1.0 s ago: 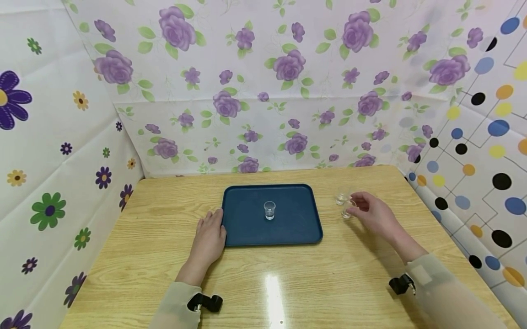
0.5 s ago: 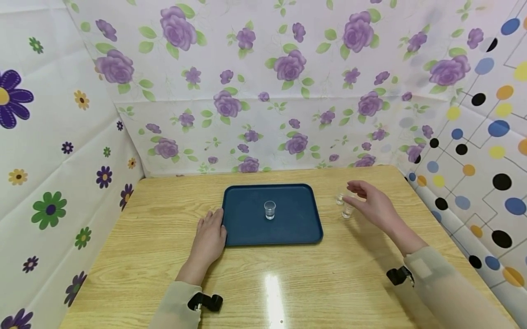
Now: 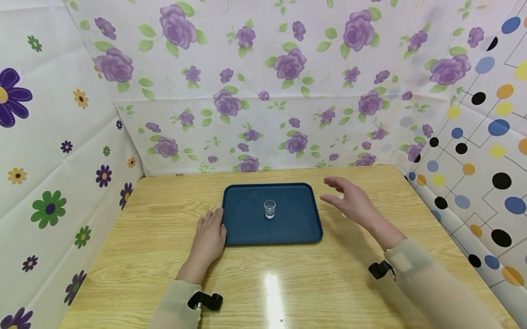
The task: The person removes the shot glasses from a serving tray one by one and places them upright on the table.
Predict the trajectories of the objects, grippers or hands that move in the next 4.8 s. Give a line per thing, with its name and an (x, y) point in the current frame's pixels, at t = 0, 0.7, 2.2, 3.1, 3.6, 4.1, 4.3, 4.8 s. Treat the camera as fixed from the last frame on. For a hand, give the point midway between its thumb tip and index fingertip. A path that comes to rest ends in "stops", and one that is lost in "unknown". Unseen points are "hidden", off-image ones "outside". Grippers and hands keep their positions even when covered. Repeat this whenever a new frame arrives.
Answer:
clear shot glass: (269, 209) (269, 209) (269, 209) (270, 210) (270, 211) (283, 212) (291, 212) (310, 210)
right hand: (318, 187) (283, 196) (267, 204) (265, 205) (266, 207) (279, 208) (286, 208) (305, 206)

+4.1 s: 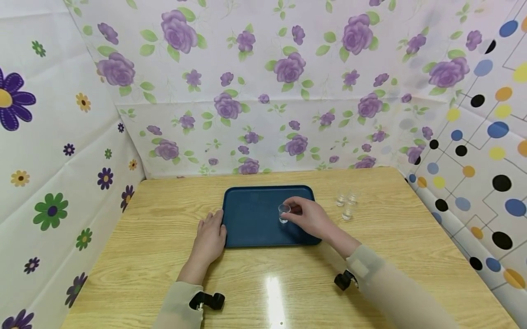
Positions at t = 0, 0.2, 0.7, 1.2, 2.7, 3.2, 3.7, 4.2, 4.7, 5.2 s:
clear shot glass: (283, 214) (291, 214) (310, 212) (328, 210) (367, 205) (365, 208) (362, 207) stops
right hand: (279, 210) (286, 210) (305, 208) (322, 204) (361, 199) (358, 201) (356, 201) (354, 202) (353, 202) (354, 196)

